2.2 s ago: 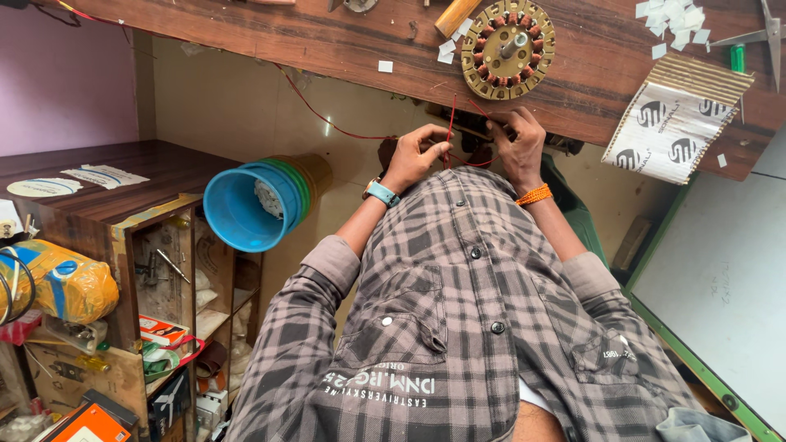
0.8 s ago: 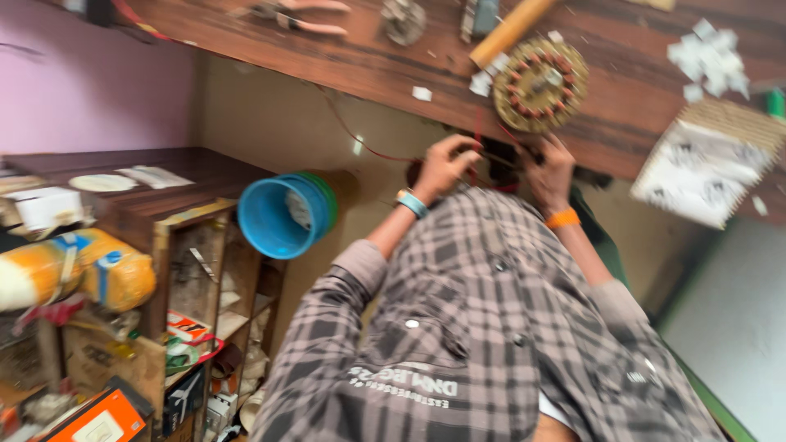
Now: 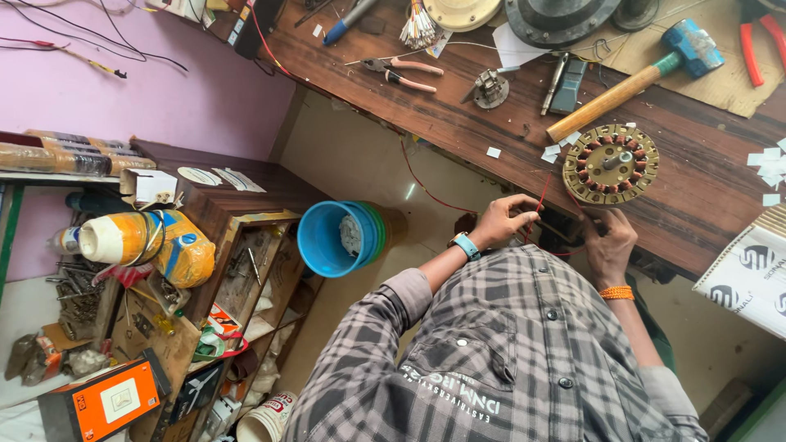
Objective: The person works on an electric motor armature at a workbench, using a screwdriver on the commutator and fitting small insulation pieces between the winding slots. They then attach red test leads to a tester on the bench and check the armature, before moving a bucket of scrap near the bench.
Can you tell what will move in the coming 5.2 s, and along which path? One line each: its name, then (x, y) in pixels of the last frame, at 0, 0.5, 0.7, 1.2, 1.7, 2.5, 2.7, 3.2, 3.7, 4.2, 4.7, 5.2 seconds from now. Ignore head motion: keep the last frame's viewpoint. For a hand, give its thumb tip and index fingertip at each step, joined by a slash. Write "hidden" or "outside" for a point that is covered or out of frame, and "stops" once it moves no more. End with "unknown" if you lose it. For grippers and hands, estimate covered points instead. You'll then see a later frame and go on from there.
left hand: (548, 209)/(552, 201) (544, 204)/(547, 198) (542, 204)/(546, 198) (538, 215)/(543, 209) (541, 215)/(545, 208) (543, 216)/(546, 210) (541, 217)/(546, 211) (538, 218)/(542, 211) (534, 218)/(538, 210) (516, 214)/(521, 212) (531, 219)/(537, 217) (519, 214)/(524, 212)

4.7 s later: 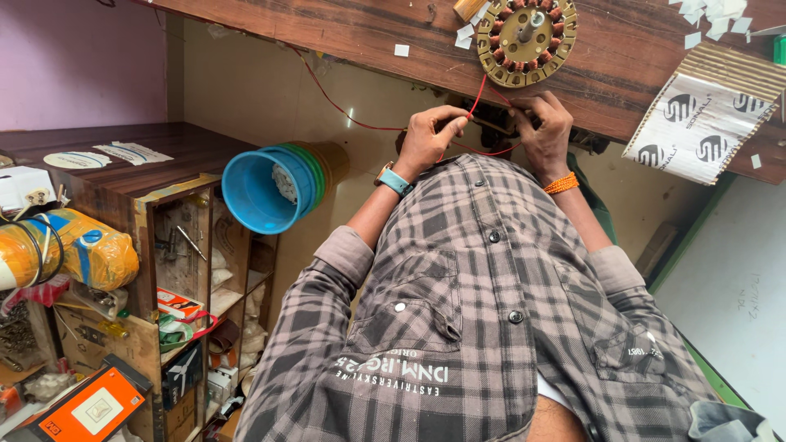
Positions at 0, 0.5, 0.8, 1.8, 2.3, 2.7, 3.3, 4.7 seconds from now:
red test lead: (473, 108) (457, 103) (455, 99) stops
left hand: (463, 119)/(468, 115) (449, 116)/(454, 112) (449, 111)/(453, 108) (454, 110)/(458, 107) (453, 109)/(457, 105) (454, 109)/(457, 107) (459, 94)/(462, 93) (453, 105)/(457, 102)

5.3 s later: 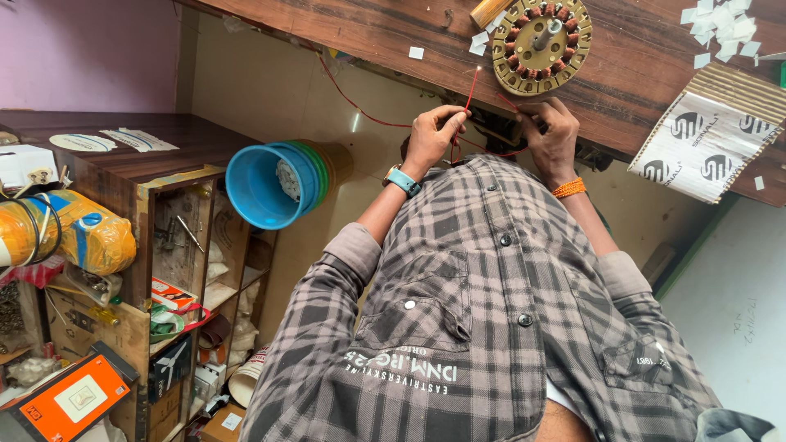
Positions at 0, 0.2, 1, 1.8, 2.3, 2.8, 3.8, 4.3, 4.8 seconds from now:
red test lead: (468, 103) (468, 104) (468, 98) (467, 100) (468, 100) (468, 99) (464, 105) (475, 122) (468, 118)
red test lead: (516, 108) (516, 108) (514, 107) (515, 108) (515, 106) (517, 110) (568, 106) (572, 111) (581, 116)
left hand: (463, 114)/(468, 112) (465, 112)/(470, 111) (471, 100)/(475, 99) (464, 107)/(470, 105) (469, 102)/(473, 100) (471, 100)/(474, 98) (459, 115)/(466, 112) (461, 127)/(465, 123) (455, 124)/(461, 119)
right hand: (519, 115)/(521, 107) (520, 116)/(522, 108) (518, 111)/(521, 103) (518, 113)/(520, 105) (519, 114)/(523, 107) (520, 114)/(523, 106) (564, 115)/(572, 106) (569, 120)/(577, 111) (577, 124)/(583, 117)

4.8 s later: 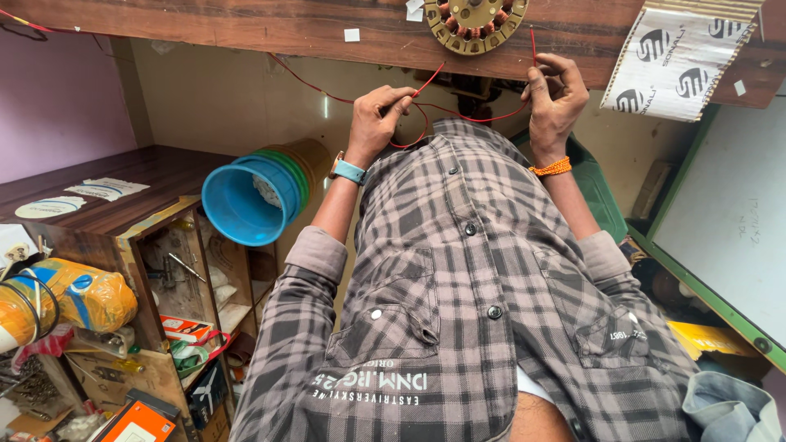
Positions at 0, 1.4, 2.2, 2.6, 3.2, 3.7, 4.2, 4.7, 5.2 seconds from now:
red test lead: (420, 90) (433, 94) (424, 90) (427, 82) (436, 81) (441, 78) (448, 85) (426, 82) (427, 79)
red test lead: (534, 59) (543, 62) (501, 71) (495, 74) stops
left hand: (408, 99)/(413, 92) (417, 105)/(423, 95) (414, 103)/(419, 96) (419, 95)/(422, 87) (429, 92)/(432, 86) (434, 90)/(437, 83) (438, 95)/(441, 91) (421, 92)/(423, 89) (421, 92)/(424, 88)
right hand: (532, 69)/(537, 59) (541, 73)/(543, 66) (510, 76)/(505, 66) (504, 79)/(500, 72) (500, 83)/(496, 77) (500, 82)/(498, 76) stops

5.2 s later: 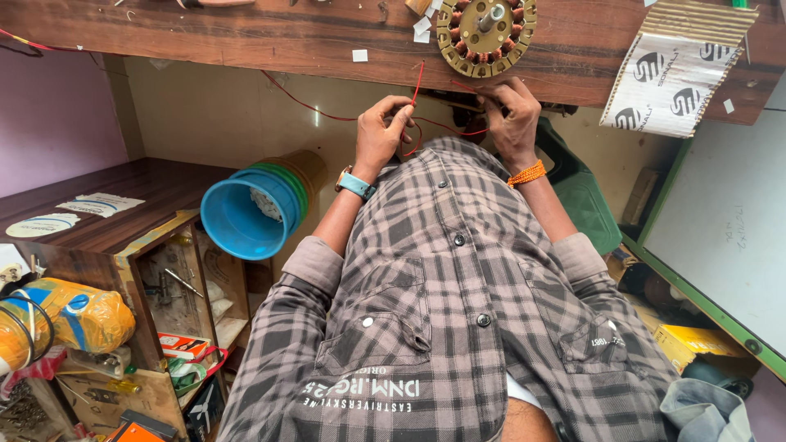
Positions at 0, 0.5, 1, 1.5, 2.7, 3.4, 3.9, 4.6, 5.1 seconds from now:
red test lead: (415, 96) (418, 93) (414, 91) (420, 97) (419, 110) (432, 40) (291, 5) (82, 40) (151, 168)
red test lead: (474, 92) (475, 97) (475, 90) (474, 94) (528, 111) (423, 54) outside (89, 41) (150, 173)
left hand: (409, 108)/(412, 105) (413, 105)/(416, 101) (418, 92)/(421, 86) (414, 110)/(418, 105) (413, 125)/(418, 123) (429, 75)/(431, 66) (352, 73)/(329, 41) (273, 77)/(276, 77) (160, 148)/(170, 139)
right hand: (484, 98)/(480, 88) (484, 102)/(480, 91) (483, 92)/(480, 86) (485, 101)/(481, 93) (529, 120)/(531, 111) (442, 73)/(450, 62) (315, 32)/(305, 29) (131, 65)/(136, 65) outside

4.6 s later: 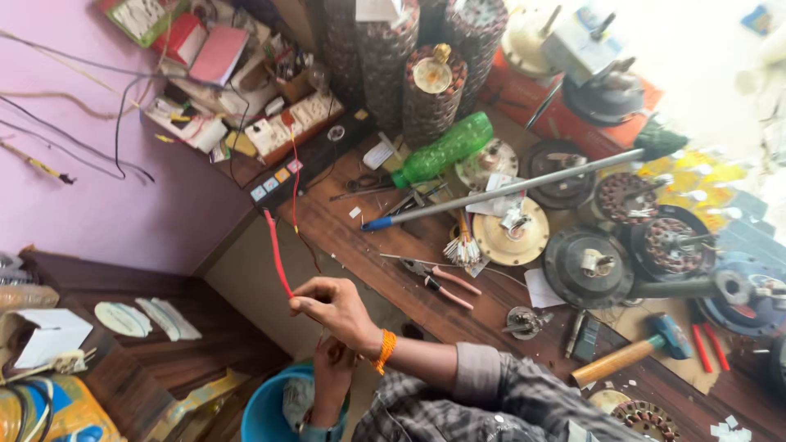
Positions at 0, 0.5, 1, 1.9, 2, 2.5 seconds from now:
red test lead: (281, 273) (203, 334) hidden hidden hidden hidden
red test lead: (285, 275) (199, 338) hidden hidden hidden hidden
stack of plastic buckets with blue top bucket: (285, 408) (285, 408) (285, 408) (294, 425) (294, 422) (367, 427)
left hand: (356, 336)/(356, 333) (228, 326)/(236, 318) (308, 393)/(314, 386) (358, 431)/(349, 410) (350, 437)/(346, 422) outside
right hand: (297, 303)/(296, 300) (312, 145)/(313, 110) (317, 139)/(317, 129) outside outside outside

